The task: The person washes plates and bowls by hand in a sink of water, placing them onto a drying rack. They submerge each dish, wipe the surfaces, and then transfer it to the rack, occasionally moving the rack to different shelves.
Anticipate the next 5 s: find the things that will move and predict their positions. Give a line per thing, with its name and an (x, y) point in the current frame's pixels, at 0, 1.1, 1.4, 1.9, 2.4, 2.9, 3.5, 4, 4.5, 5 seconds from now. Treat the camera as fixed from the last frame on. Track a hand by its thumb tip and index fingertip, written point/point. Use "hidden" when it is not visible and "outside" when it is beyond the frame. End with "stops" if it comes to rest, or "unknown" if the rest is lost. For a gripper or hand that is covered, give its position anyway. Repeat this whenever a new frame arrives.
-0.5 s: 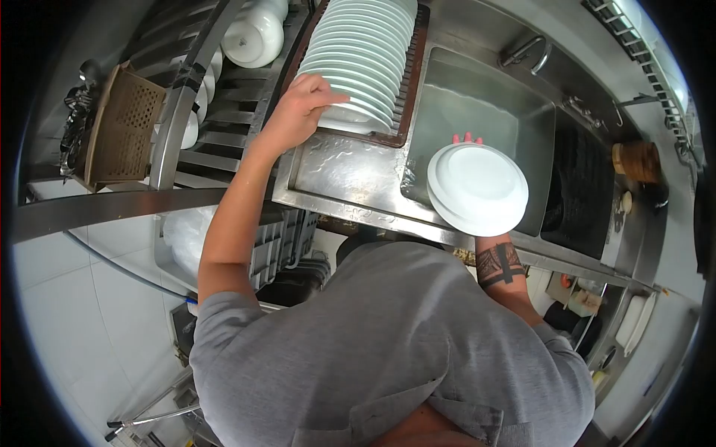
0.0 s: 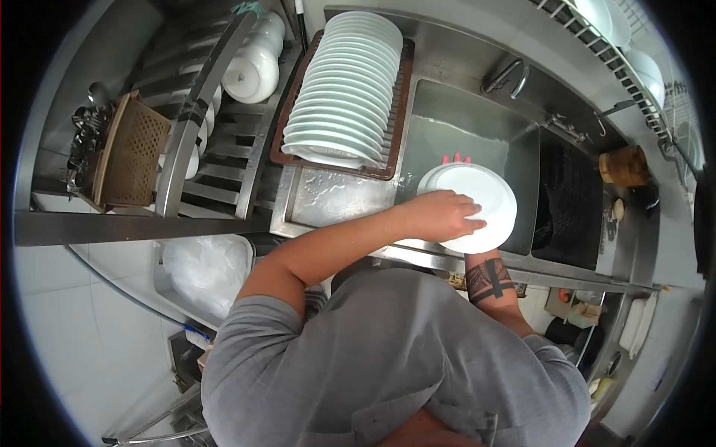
white plate: (475, 206) (557, 87) (437, 8) (395, 15) outside stops
white plate: (465, 208) (479, 206) (485, 213) (483, 216) (482, 196) (452, 27) (376, 24) (374, 27) (372, 29) (370, 32)
white plate: (462, 210) (477, 209) (484, 214) (482, 216) (475, 199) (484, 203) (473, 206) (412, 19) (352, 15) (371, 45)
left hand: (467, 235)/(481, 223) (445, 69)/(473, 59) outside (355, 2)/outside (482, 223)/(504, 213) (396, 18)/(423, 9) (347, 18)/(354, 7) (367, 21)/(360, 12) (321, 17)/(315, 14) (331, 37)/(337, 4)
right hand: (472, 178)/(458, 155) (499, 180)/(487, 158) (510, 186)/(497, 164) (508, 188)/(497, 166) (502, 168)/(483, 147) (511, 173)/(500, 157) (503, 176)/(490, 166) (491, 27)/(476, 22) (395, 16)/(397, 10) (401, 59)/(398, 49)

